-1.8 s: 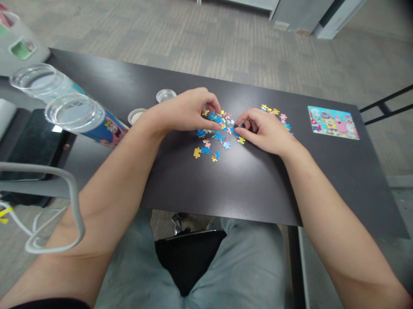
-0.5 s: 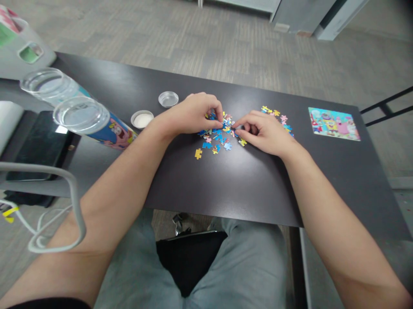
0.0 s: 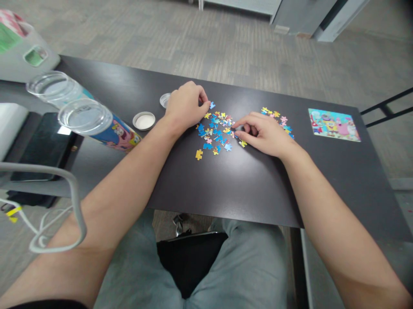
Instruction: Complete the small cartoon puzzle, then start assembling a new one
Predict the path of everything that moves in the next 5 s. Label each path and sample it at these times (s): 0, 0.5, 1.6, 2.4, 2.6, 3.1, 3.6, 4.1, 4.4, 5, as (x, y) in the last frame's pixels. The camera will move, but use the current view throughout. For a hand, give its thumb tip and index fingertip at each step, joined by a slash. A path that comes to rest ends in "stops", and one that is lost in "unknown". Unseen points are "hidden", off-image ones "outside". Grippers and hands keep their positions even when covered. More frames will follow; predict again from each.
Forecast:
yellow puzzle piece: hidden hidden hidden (234, 140) (229, 159) (227, 154) (222, 157) (230, 168) stops
pale yellow puzzle piece: hidden (217, 114) (217, 113) (201, 112) (202, 113) (202, 114) (214, 121) (232, 132) (232, 138) (237, 156)
left hand: (209, 106)/(206, 105) (209, 103)/(207, 102) (219, 116)/(216, 112) (221, 103)/(213, 103) (205, 113)/(200, 111) (205, 118)/(198, 113) (215, 112)/(208, 107) (238, 147)/(229, 132) (245, 152)/(236, 135) (228, 167)/(223, 149)
right hand: (237, 134)/(232, 132) (235, 134)/(227, 127) (234, 132)/(232, 125) (232, 140)/(238, 140) (231, 159)/(234, 160) (228, 161)/(232, 158) (222, 162)/(223, 158) (230, 153)/(235, 132) (227, 157)/(231, 137) (234, 160)/(237, 156)

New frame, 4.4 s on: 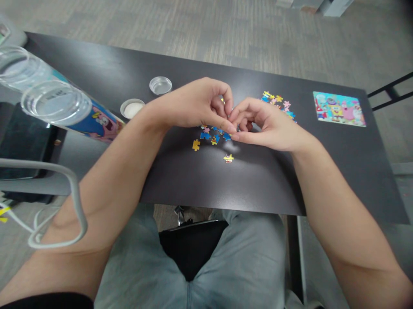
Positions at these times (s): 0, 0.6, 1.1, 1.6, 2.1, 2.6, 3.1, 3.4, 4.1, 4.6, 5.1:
pale yellow puzzle piece: (231, 125) (236, 146) (233, 153) stops
yellow patterned puzzle piece: hidden hidden hidden hidden (220, 99) (220, 99) (220, 99) (221, 98) (224, 90) (220, 148) (222, 151)
left hand: (245, 140)/(235, 122) (227, 157)/(221, 138) (225, 151)/(221, 137) (226, 150)/(222, 138) (211, 114)/(204, 106) (202, 140)/(201, 118) (217, 100)/(222, 96) (215, 102)/(217, 100) (220, 99)/(225, 92) (225, 146)/(222, 143) (224, 152)/(221, 150)
right hand: (225, 147)/(229, 124) (234, 150)/(236, 145) (228, 159)/(235, 153) (229, 156)/(237, 151) (234, 120)/(245, 117) (235, 129)/(241, 119) (230, 126)/(233, 120) (229, 126)/(231, 121) (231, 125)/(232, 119) (227, 132)/(230, 120) (225, 157)/(222, 129)

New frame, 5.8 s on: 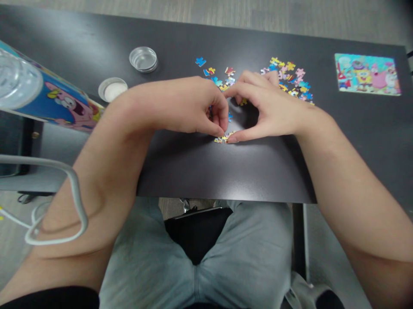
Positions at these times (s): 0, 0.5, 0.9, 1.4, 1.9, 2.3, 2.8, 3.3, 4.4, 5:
left hand: (218, 137)/(219, 137) (216, 143)/(217, 135) (219, 144)/(219, 132) (227, 111)/(216, 104) (211, 118)/(208, 83) (208, 74)/(209, 63) (205, 73)/(208, 69) (195, 58)/(198, 60) (187, 67)/(186, 65) (223, 86)/(229, 80)
right hand: (223, 148)/(220, 108) (224, 144)/(217, 108) (223, 146)/(219, 108) (226, 132)/(220, 101) (246, 87)/(240, 83) (226, 111)/(226, 100) (240, 87)/(236, 83) (245, 84)/(242, 82) (248, 82)/(243, 83) (243, 87)/(239, 84)

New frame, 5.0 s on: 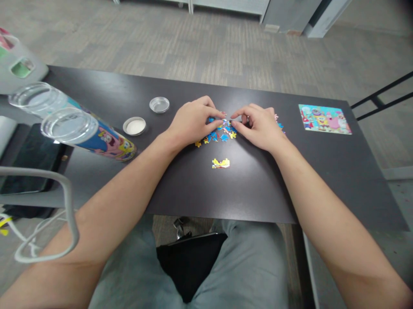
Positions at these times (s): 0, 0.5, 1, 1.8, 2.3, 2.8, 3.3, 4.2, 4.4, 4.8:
blue and white puzzle piece: (226, 122) (222, 120) (215, 117) (212, 165) stops
left hand: (219, 123)/(224, 119) (217, 125)/(220, 118) (217, 122)/(216, 120) (212, 163)/(208, 162) (213, 165)/(209, 165) (212, 164)/(207, 165) (209, 163)/(205, 163) (197, 148)/(197, 148) (189, 140)/(191, 138) (192, 142)/(194, 138)
right hand: (234, 124)/(231, 122) (232, 126)/(230, 123) (231, 127)/(228, 123) (215, 154)/(213, 141) (215, 163)/(209, 143) (215, 163)/(210, 143) (214, 163)/(209, 143) (232, 121)/(227, 120) (233, 123)/(229, 123) (233, 124)/(230, 125)

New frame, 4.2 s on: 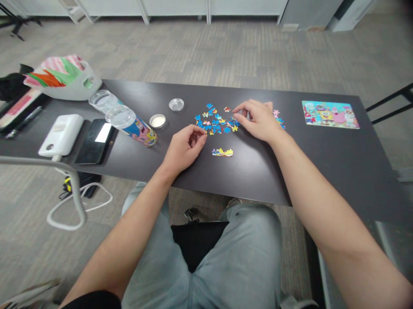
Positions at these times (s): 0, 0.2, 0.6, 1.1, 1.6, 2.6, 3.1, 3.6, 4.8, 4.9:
red puzzle piece: (226, 109) (226, 109) (226, 109) (226, 109) (226, 109) (226, 109) (227, 110) (227, 105) (211, 151) (210, 151)
left hand: (204, 137)/(204, 138) (198, 131)/(199, 129) (200, 134)/(202, 130) (204, 137)/(204, 132) (200, 133)/(202, 129) (199, 127)/(203, 118) (225, 111)/(226, 106) (225, 110)/(228, 107) (208, 150)/(209, 150) (208, 150)/(208, 149)
right hand: (236, 116)/(232, 116) (237, 118)/(234, 118) (236, 119)/(234, 120) (235, 120)/(232, 121) (243, 112)/(239, 113) (238, 117)/(235, 119) (235, 119)/(233, 121) (235, 120)/(233, 121) (217, 153)/(216, 140) (217, 152)/(217, 141)

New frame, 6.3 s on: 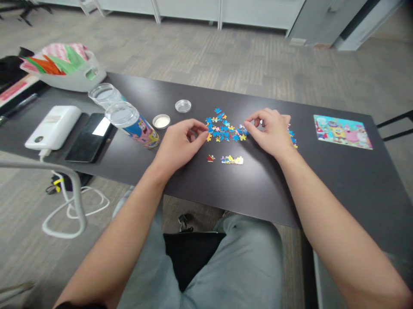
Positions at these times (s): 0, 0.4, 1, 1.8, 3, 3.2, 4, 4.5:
pink puzzle piece: (216, 129) (218, 128) (221, 121) (221, 156) stops
left hand: (212, 134)/(208, 134) (221, 131)/(215, 126) (224, 129)/(222, 123) (222, 157)/(219, 157) (224, 160)/(222, 155) (221, 158)/(216, 150) (213, 161)/(213, 158) (217, 163)/(214, 159)
right hand: (244, 123)/(245, 127) (244, 125)/(246, 128) (242, 126)/(242, 127) (224, 160)/(225, 146) stops

